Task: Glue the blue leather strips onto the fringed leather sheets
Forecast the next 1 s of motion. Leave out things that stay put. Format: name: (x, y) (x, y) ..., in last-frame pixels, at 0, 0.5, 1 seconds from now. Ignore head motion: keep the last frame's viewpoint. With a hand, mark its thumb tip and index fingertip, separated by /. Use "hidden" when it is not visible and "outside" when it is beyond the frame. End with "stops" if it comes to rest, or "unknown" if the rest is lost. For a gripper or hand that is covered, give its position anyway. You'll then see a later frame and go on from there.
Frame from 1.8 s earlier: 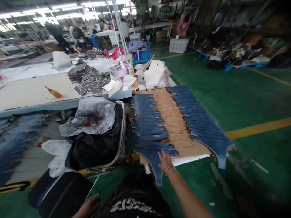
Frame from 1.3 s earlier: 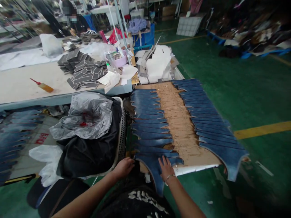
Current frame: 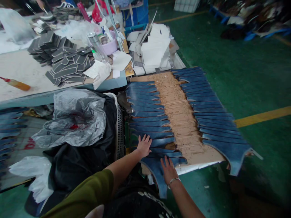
left hand: (151, 151)/(152, 139) (152, 134)/(149, 124) (151, 129)/(148, 126)

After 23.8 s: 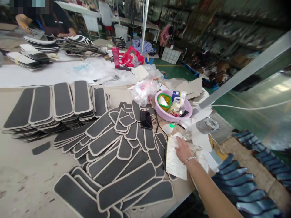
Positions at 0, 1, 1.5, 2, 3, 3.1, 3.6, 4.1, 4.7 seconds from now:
white paper notepad: (176, 157) outside outside outside outside outside outside outside outside
black pen: (165, 156) (165, 156) hidden hidden (119, 198) (120, 197) (126, 191) (135, 182) (134, 182)
right hand: (178, 146)/(177, 137) outside unknown

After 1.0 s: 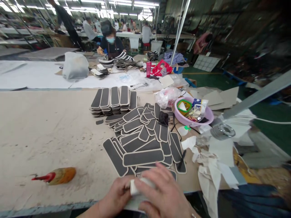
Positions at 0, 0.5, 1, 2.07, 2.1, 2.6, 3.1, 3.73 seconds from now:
white paper notepad: (139, 189) (97, 176) stops
black pen: (181, 160) hidden hidden (131, 176) (132, 175) (137, 172) (145, 167) (144, 168)
amber glue bottle with red nozzle: (61, 176) (61, 176) (61, 176) (55, 158) (54, 157) stops
left hand: (135, 193)/(137, 179) (95, 173)/(96, 169) (71, 195)/(69, 191) (63, 160)/(54, 154) (63, 159)/(55, 153) (64, 207)/(66, 191) unknown

